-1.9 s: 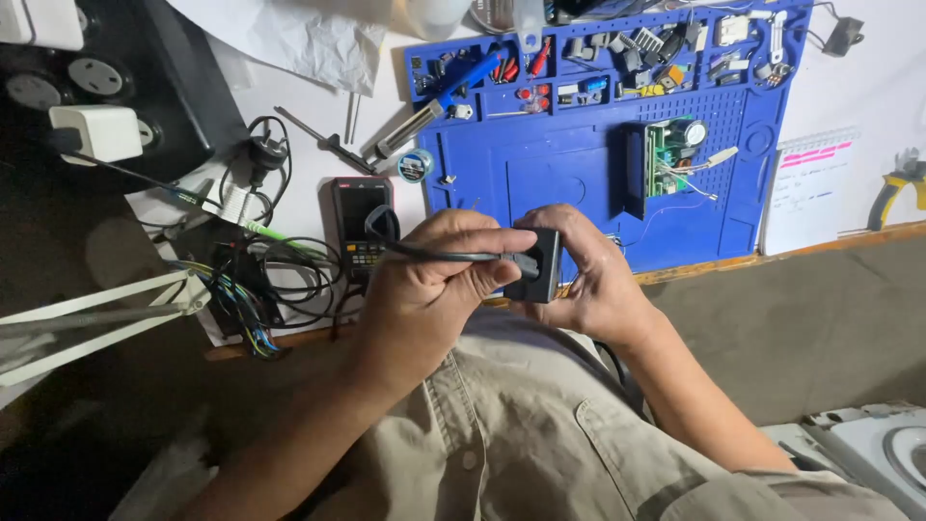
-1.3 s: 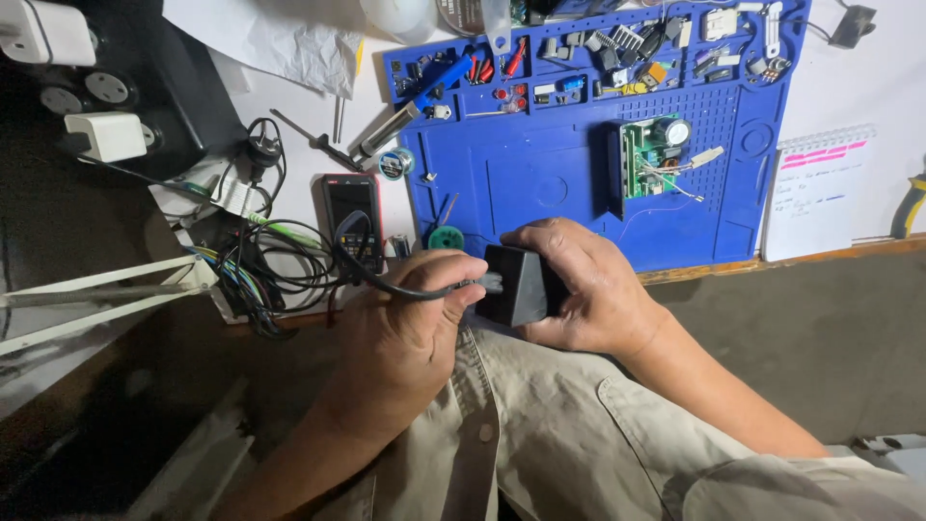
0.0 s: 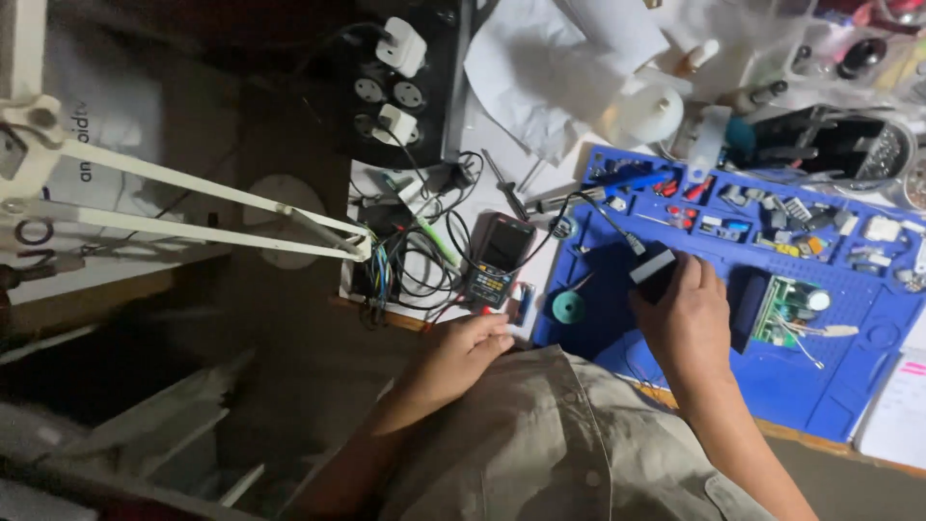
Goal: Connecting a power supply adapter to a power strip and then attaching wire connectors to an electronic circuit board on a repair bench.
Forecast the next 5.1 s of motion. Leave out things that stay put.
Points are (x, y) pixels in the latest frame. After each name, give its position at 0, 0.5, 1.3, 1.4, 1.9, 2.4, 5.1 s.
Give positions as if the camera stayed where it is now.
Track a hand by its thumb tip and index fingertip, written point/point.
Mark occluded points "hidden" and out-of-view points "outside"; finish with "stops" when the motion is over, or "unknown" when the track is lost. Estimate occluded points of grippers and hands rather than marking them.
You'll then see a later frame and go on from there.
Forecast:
black power cord with plug: (569, 200) (531, 210) (461, 196) (472, 204) (360, 162) (307, 120) (542, 179)
left hand: (506, 338)/(509, 320) (416, 237)/(406, 220) (371, 262)/(386, 254) (395, 279)/(419, 257) (342, 183)/(321, 143) (250, 115)/(279, 87) unknown
right hand: (636, 302)/(682, 255) (507, 254)/(510, 230) (454, 198)/(439, 166) (443, 203)/(437, 170) (357, 216)/(329, 174) (549, 249)/(558, 201) (572, 377)/(571, 349)

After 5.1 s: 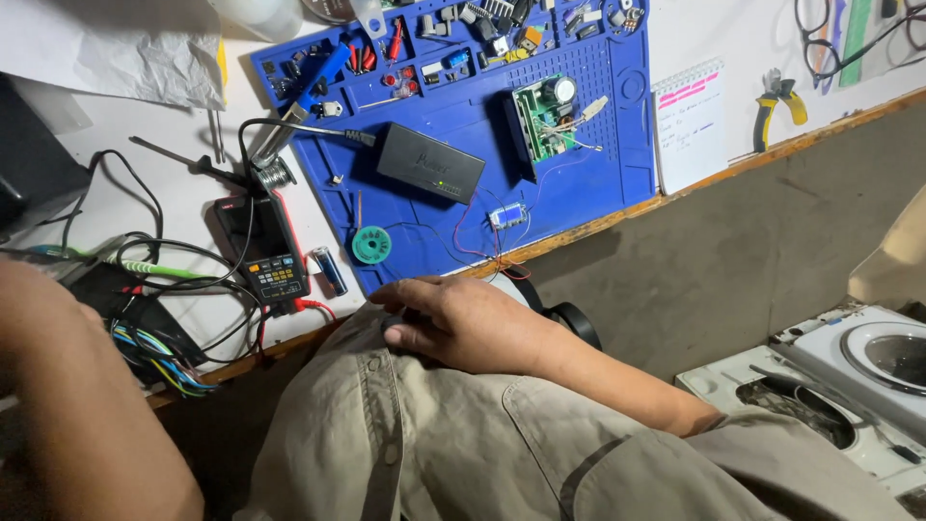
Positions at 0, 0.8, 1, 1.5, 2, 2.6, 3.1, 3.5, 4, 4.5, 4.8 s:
small blue LCD module with wires: (508, 216) (508, 216) (508, 216) (508, 216) (508, 216) (508, 216) (508, 216) (508, 216) (491, 209) (483, 210) (475, 210)
right hand: (390, 336)/(380, 303) (557, 204)/(553, 200) (548, 200)/(548, 205) (553, 223)/(549, 218) (545, 233)/(544, 221) (542, 241)/(541, 225) (538, 234)/(539, 220) (544, 237)/(544, 222) (553, 240)/(555, 224) (561, 238)/(557, 222) (561, 238)/(558, 222)

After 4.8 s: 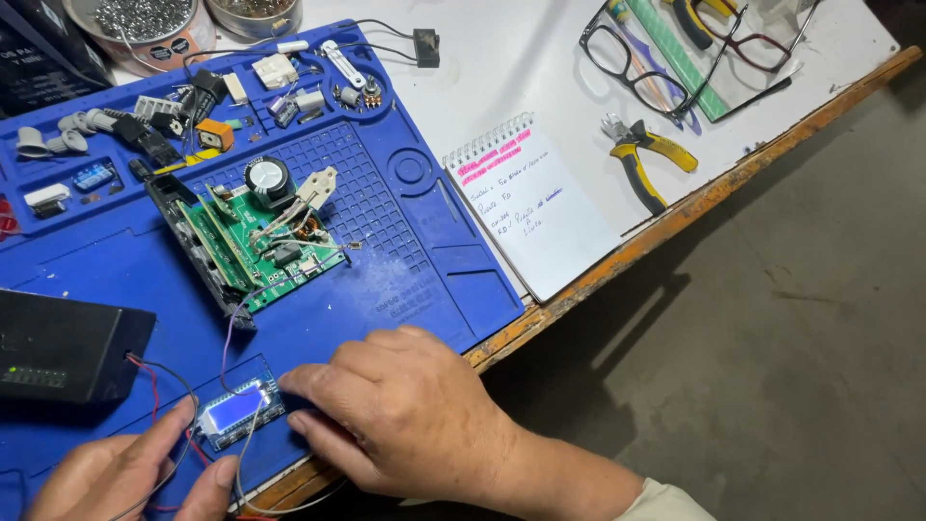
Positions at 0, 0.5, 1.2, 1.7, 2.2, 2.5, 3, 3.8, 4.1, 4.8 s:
left hand: (226, 460)/(188, 392) (224, 462)/(192, 394) (225, 445)/(195, 413) (224, 450)/(181, 418) (220, 449)/(184, 416) (220, 448)/(183, 416) (224, 448)/(186, 415) (233, 447)/(191, 414) stops
right hand: (290, 415)/(286, 382) (285, 411)/(282, 377) (281, 430)/(271, 404) (281, 430)/(260, 416) (282, 440)/(263, 428) (281, 440)/(252, 423) (283, 436)/(256, 425) (285, 442)/(244, 430) (282, 445)/(242, 434) (292, 442)/(245, 434)

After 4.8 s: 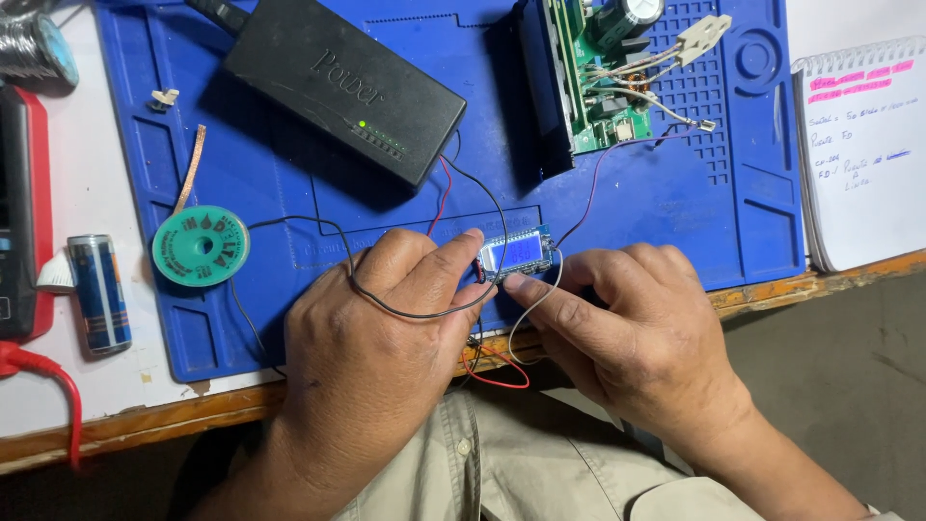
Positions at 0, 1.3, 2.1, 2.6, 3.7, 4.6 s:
right hand: (539, 306)/(514, 280) (537, 303)/(515, 280) (527, 319)/(508, 289) (521, 325)/(504, 290) (523, 321)/(504, 290) (529, 320)/(500, 291)

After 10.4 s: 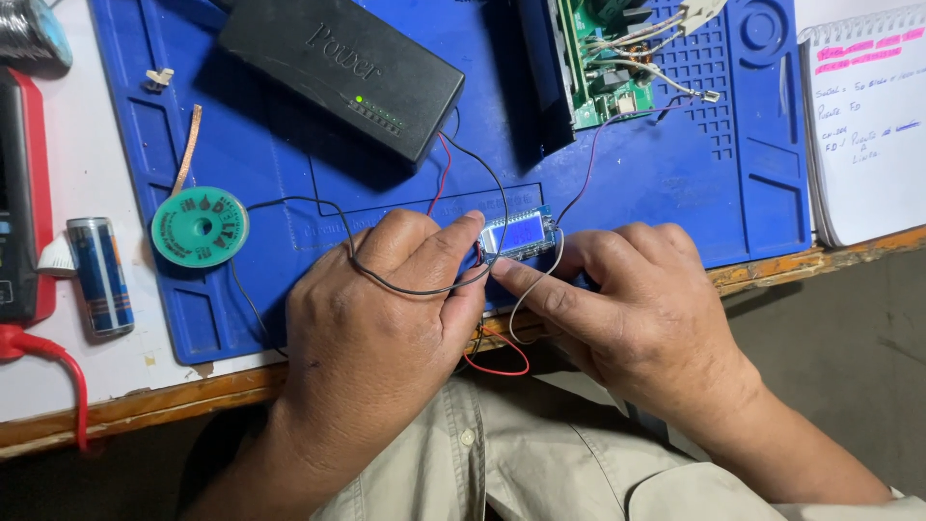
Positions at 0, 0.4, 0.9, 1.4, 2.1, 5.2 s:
left hand: (472, 266)/(477, 226) (471, 265)/(476, 225) (469, 265)/(475, 228) (469, 264)/(477, 224) (485, 377)/(446, 290) outside
right hand: (536, 290)/(501, 267) (533, 294)/(501, 266) (536, 294)/(505, 267) (541, 294)/(528, 259) (611, 282)/(600, 275) (688, 287)/(687, 241)

